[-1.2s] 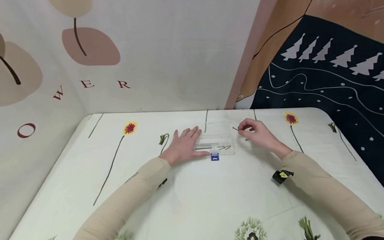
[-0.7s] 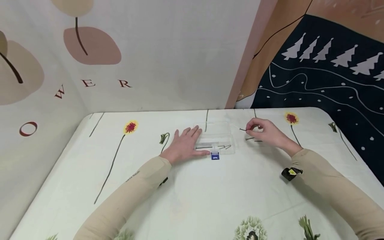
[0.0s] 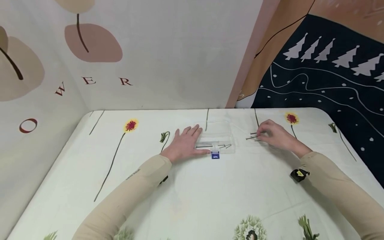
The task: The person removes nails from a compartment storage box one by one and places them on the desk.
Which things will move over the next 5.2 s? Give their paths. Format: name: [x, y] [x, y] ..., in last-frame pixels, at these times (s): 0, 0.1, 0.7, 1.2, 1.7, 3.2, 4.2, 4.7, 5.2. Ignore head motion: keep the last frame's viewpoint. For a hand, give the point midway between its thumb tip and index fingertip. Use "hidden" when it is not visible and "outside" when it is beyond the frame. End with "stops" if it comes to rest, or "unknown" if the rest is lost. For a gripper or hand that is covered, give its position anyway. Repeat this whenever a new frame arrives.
right hand: [254, 138] [254, 138] [256, 137] [247, 137] [235, 139] [213, 142] stops

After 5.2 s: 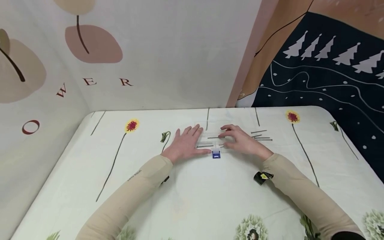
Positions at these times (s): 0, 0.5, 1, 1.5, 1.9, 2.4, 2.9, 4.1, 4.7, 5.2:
long gray nail: [214, 138] [216, 142] [218, 142] [221, 140] [230, 137] [238, 135] [246, 133] [258, 132] stops
right hand: [217, 142] [218, 145] [217, 144] [221, 139] [229, 136] [238, 134] [246, 134] [259, 132] [254, 130] [245, 135]

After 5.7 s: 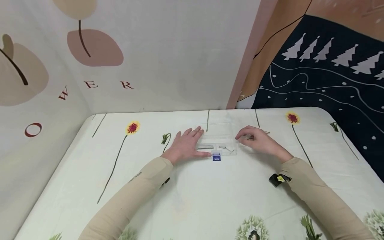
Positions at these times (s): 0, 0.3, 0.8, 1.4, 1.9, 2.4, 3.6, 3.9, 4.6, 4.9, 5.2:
thin silver nail: [206, 146] [206, 146] [206, 146] [206, 146] hidden hidden [204, 143] [208, 141] [220, 142] [228, 142] [232, 142]
right hand: [234, 139] [230, 137] [223, 137] [209, 143] [200, 144] [200, 147] [201, 144] [204, 143] [217, 142] [224, 143] [229, 143]

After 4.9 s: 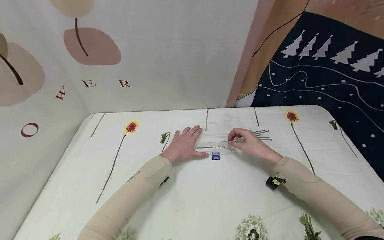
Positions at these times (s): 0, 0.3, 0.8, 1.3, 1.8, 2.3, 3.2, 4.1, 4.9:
thin silver nail: [227, 141] [231, 141] [246, 144] [258, 144] [260, 143] hidden hidden [262, 144] [262, 144]
right hand: [223, 142] [228, 141] [243, 145] [253, 145] [256, 141] [249, 139] [225, 140] [205, 144] [199, 144]

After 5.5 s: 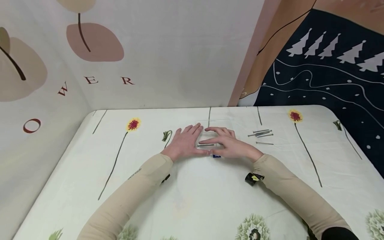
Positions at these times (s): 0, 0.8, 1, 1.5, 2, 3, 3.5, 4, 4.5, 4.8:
long gray nail: [206, 145] [209, 148] [208, 150] [207, 149] [211, 147] [220, 142] [236, 140] [248, 139] [261, 138] [265, 138]
right hand: [200, 148] [200, 153] [200, 154] [200, 152] [200, 153] [220, 138] [236, 136] [249, 135] [261, 134] [268, 134]

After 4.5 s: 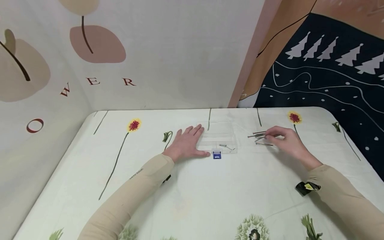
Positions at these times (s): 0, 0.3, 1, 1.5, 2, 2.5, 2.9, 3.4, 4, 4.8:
long gray nail: [260, 139] [265, 139] [270, 143] stops
right hand: [261, 135] [267, 135] [270, 137] [255, 139] [239, 141] [231, 141] [226, 142] [225, 145] [225, 148] [225, 155]

